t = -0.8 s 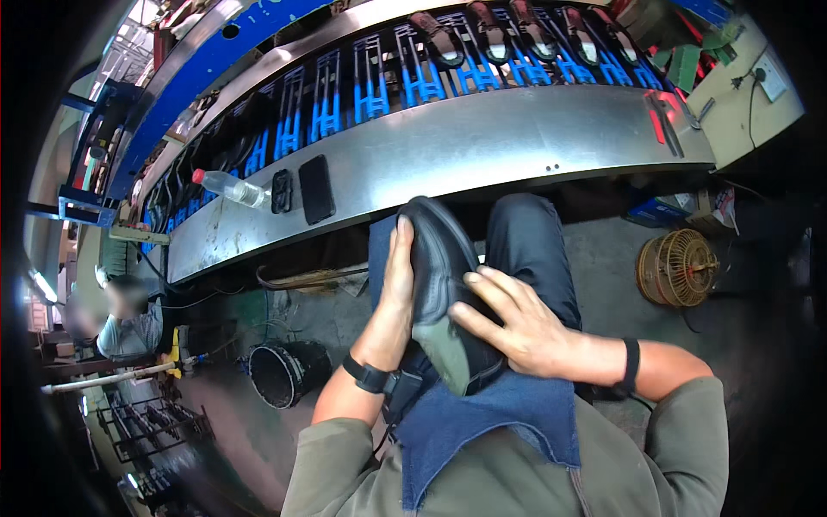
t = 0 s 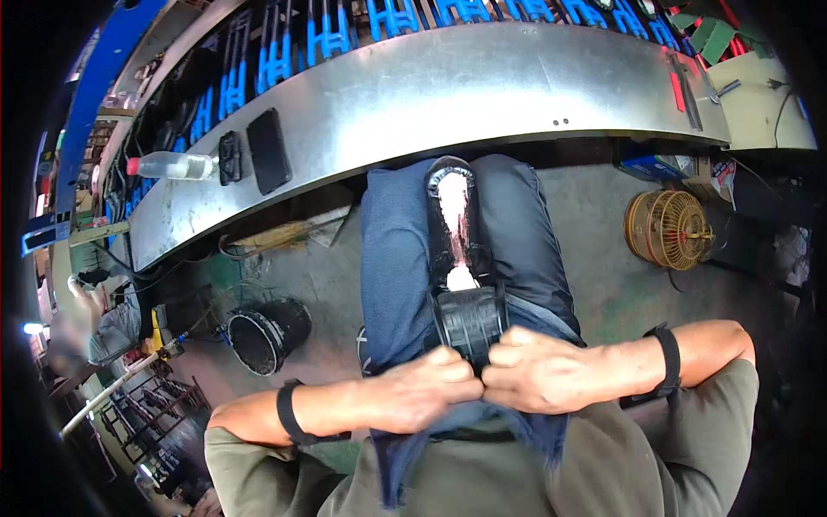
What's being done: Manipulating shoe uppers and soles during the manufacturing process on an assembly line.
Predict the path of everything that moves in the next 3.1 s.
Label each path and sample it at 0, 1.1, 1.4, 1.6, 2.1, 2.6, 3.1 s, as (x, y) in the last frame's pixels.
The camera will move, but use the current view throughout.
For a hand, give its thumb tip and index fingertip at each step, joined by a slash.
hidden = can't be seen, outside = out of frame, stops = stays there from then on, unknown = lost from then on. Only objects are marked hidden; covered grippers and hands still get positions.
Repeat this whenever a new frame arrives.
black shoe on green last: (463, 278) (474, 244) (501, 425) (417, 232) (562, 276) (408, 76) (274, 51)
left hand: (456, 390)/(466, 380) (428, 276)/(430, 234) (342, 491)/(416, 345) (396, 194)/(369, 115) (474, 313)/(464, 262) (401, 73)/(375, 62) (299, 62)/(277, 46)
right hand: (507, 372)/(506, 359) (488, 226)/(449, 206) (616, 441)/(535, 360) (413, 190)/(437, 75) (640, 261)/(612, 227) (476, 6)/(470, 29) outside/(444, 3)

